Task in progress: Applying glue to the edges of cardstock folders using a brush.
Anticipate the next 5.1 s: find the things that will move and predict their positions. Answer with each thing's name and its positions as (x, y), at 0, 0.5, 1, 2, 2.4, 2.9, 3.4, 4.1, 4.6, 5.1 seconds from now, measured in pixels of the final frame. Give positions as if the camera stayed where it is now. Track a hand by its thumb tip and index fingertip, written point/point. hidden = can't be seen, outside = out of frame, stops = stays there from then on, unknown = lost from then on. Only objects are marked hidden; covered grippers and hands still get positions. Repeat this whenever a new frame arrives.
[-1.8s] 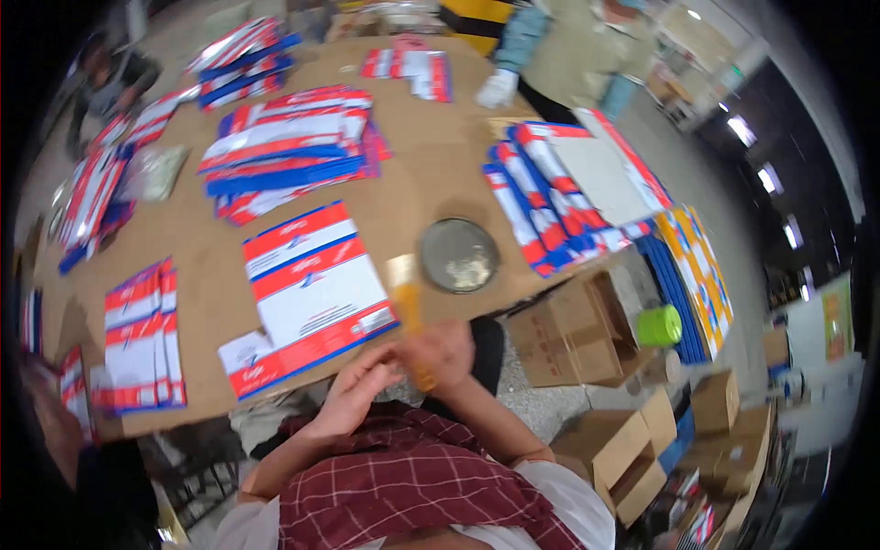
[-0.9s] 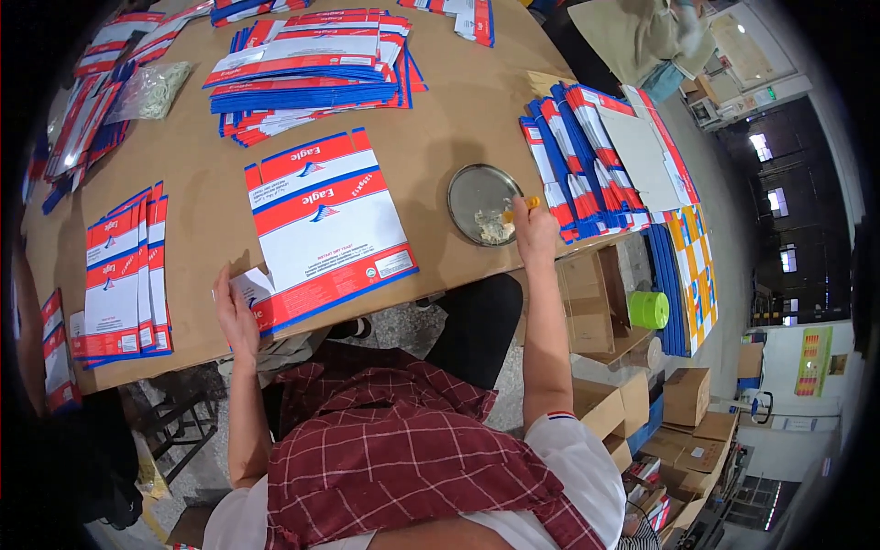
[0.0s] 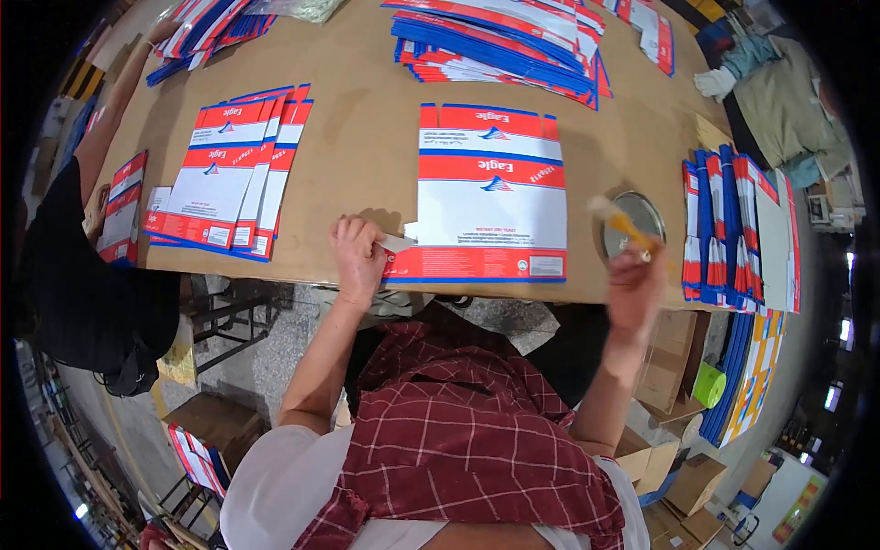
yellow-handled glue brush: (623, 224) (458, 234) (465, 231) (453, 236) (459, 227) (462, 208) (462, 224) (457, 226) stops
right hand: (659, 250)/(645, 239) (468, 215)/(462, 233) (464, 216)/(463, 237) (449, 223)/(456, 242) (462, 206)/(462, 229) (467, 194)/(464, 220) (473, 205)/(464, 228) (467, 208)/(459, 228) stops

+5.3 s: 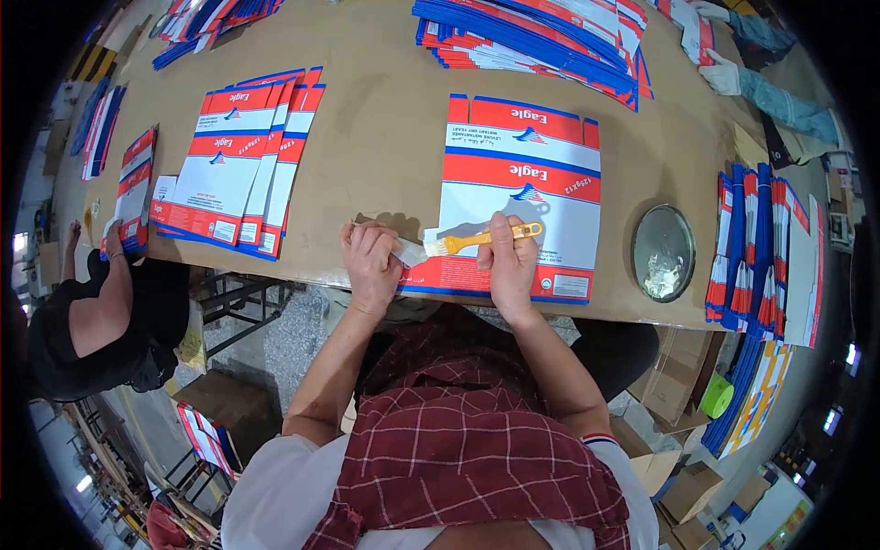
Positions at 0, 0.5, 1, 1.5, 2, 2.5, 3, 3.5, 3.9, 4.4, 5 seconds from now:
yellow-handled glue brush: (483, 238) (485, 237) (541, 223) (523, 211) (528, 212) (552, 244) (515, 260) (516, 227) (520, 229) (486, 244) (459, 257)
red, white and blue Eagle cardstock folder: (521, 202) (523, 203) (523, 198) (548, 186) (548, 186) (548, 186) hidden hidden hidden hidden hidden
red, white and blue Eagle cardstock folder: (546, 14) (546, 14) (546, 14) (546, 14) outside outside (521, 195) (521, 189) stops
left hand: (387, 250)/(392, 246) (389, 250)/(394, 245) (405, 240)/(406, 231) (456, 32)/(449, 5) (493, 13)/outside outside (453, 287)/(467, 255) (406, 228)/(411, 191) (398, 233)/(405, 202) (393, 251)/(399, 241) (394, 249)/(399, 240)
right hand: (499, 217)/(486, 240) (496, 216)/(488, 242) (563, 203)/(551, 217) (553, 191)/(542, 205) (556, 189)/(542, 200) (577, 225)/(564, 228) (546, 233)/(533, 251) (548, 215)/(535, 221) (547, 227)/(535, 227) (491, 241)/(495, 240) (454, 260)/(467, 259)

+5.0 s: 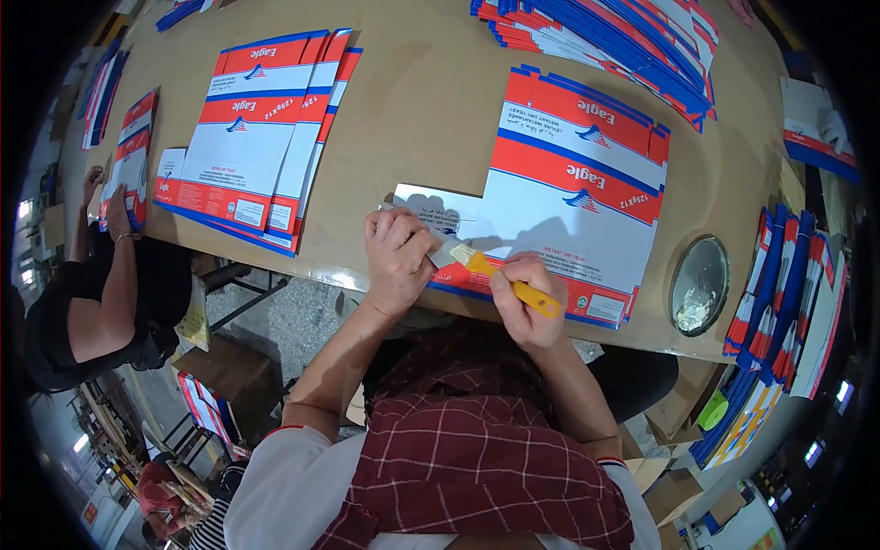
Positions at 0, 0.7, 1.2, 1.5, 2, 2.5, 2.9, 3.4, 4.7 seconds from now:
yellow-handled glue brush: (502, 278) (518, 277) (536, 247) (530, 244) (518, 249) (524, 261) (513, 262) (525, 255) (581, 196)
left hand: (424, 250)/(431, 243) (422, 244)/(428, 242) (419, 246)/(429, 242) (418, 246)/(427, 241) (417, 247)/(426, 243) (415, 246)/(426, 241) (413, 247)/(426, 241) (414, 245)/(427, 242) (432, 254)/(455, 227)
right hand: (496, 279)/(511, 283) (502, 276)/(517, 278) (545, 234)/(544, 252) (536, 233)/(528, 249) (528, 234)/(524, 254) (519, 265)/(525, 260) (509, 268)/(515, 262) (519, 261)/(527, 258) (603, 196)/(605, 190)

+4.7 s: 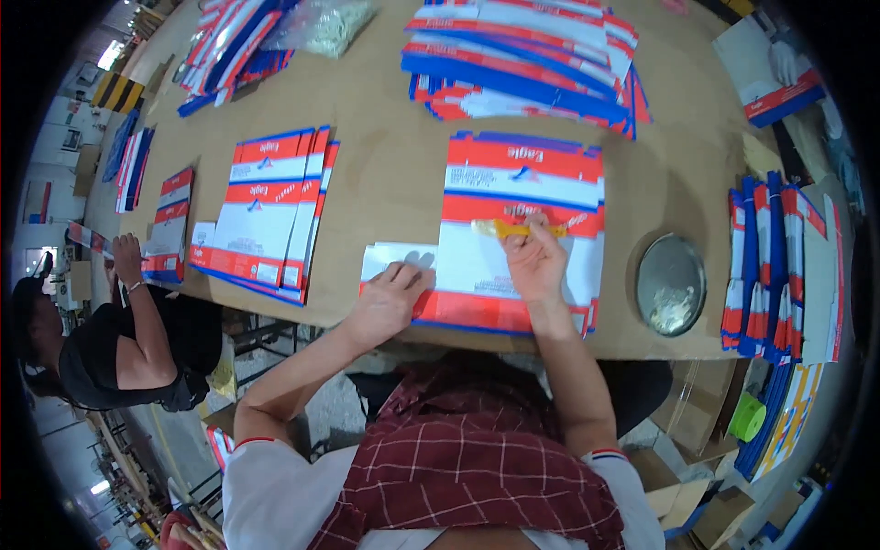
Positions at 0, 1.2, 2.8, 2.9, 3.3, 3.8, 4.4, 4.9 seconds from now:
yellow-handled glue brush: (518, 230) (549, 326) (523, 278) (521, 275) (502, 285) (475, 320) (470, 322) (481, 310)
red, white and blue Eagle cardstock folder: (523, 236) (523, 260) hidden hidden hidden hidden hidden hidden
red, white and blue Eagle cardstock folder: (529, 21) (513, 108) (522, 240) (517, 239) (518, 241) (516, 242) (519, 243) (524, 244)
left hand: (408, 300)/(425, 276) (399, 187)/(424, 143) (420, 292)/(424, 262) (415, 292)/(418, 267) (404, 300)/(411, 296) stops
right hand: (538, 225)/(538, 219) (573, 309)/(563, 304) (537, 270)/(541, 266) (537, 266)/(539, 262) (512, 278)/(516, 280) (466, 315)/(476, 322) (458, 318)/(473, 325) (481, 302)/(489, 313)

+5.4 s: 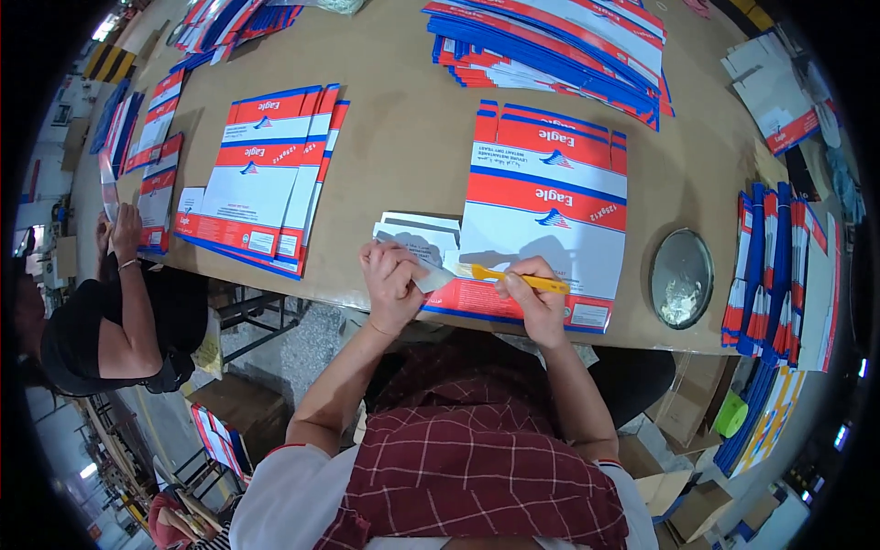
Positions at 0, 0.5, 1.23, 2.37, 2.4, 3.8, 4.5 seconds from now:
yellow-handled glue brush: (513, 279) (508, 286) (543, 250) (557, 233) (554, 232) (538, 256) (554, 269)
red, white and blue Eagle cardstock folder: (571, 25) (571, 25) (571, 25) (571, 25) (571, 25) (600, 40) (551, 245)
left hand: (412, 276)/(418, 273) (416, 280)/(421, 279) (428, 276)/(438, 263) (427, 277)/(424, 272) (451, 274)/(448, 267) (517, 83)/(537, 46) (458, 322)/(466, 291)
right hand: (510, 276)/(510, 276) (506, 284)/(508, 289) (563, 245)/(558, 247) (576, 234)/(571, 233) (576, 234)/(571, 232) (557, 250)/(551, 252) (574, 264)/(571, 267)

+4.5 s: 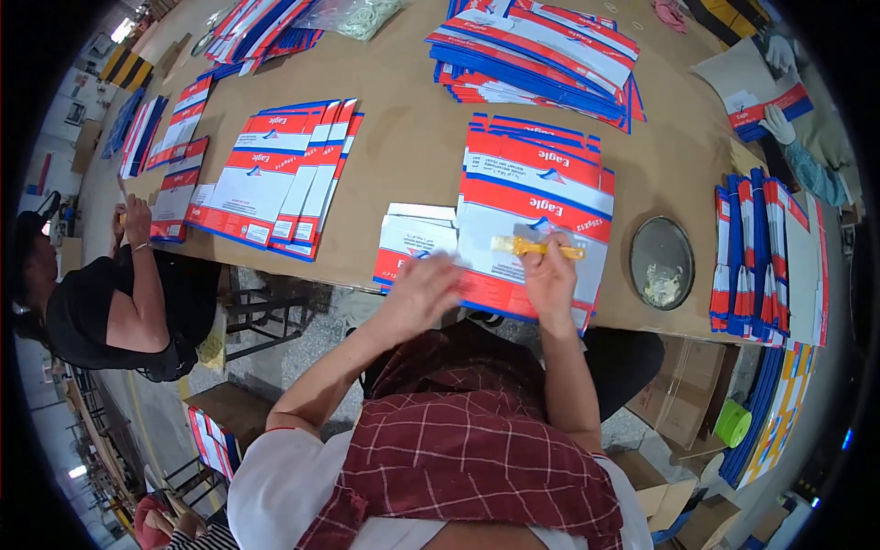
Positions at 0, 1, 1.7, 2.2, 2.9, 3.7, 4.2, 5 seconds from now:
yellow-handled glue brush: (538, 247) (504, 261) (497, 264) (497, 255) (522, 244) (691, 291) (702, 296) (496, 235)
left hand: (453, 300)/(460, 270) (422, 264)/(424, 261) (417, 264)/(422, 262) (416, 265)/(422, 262) (420, 272)/(422, 261) (407, 258)/(410, 257) (406, 259)/(411, 257) (420, 262)/(421, 260)
right hand: (555, 242)/(553, 244) (501, 260)/(506, 257) (481, 262)/(490, 262) (489, 246)/(499, 257) (521, 232)/(523, 247) (694, 276)/(687, 291) (714, 286)/(702, 295) (493, 226)/(496, 239)

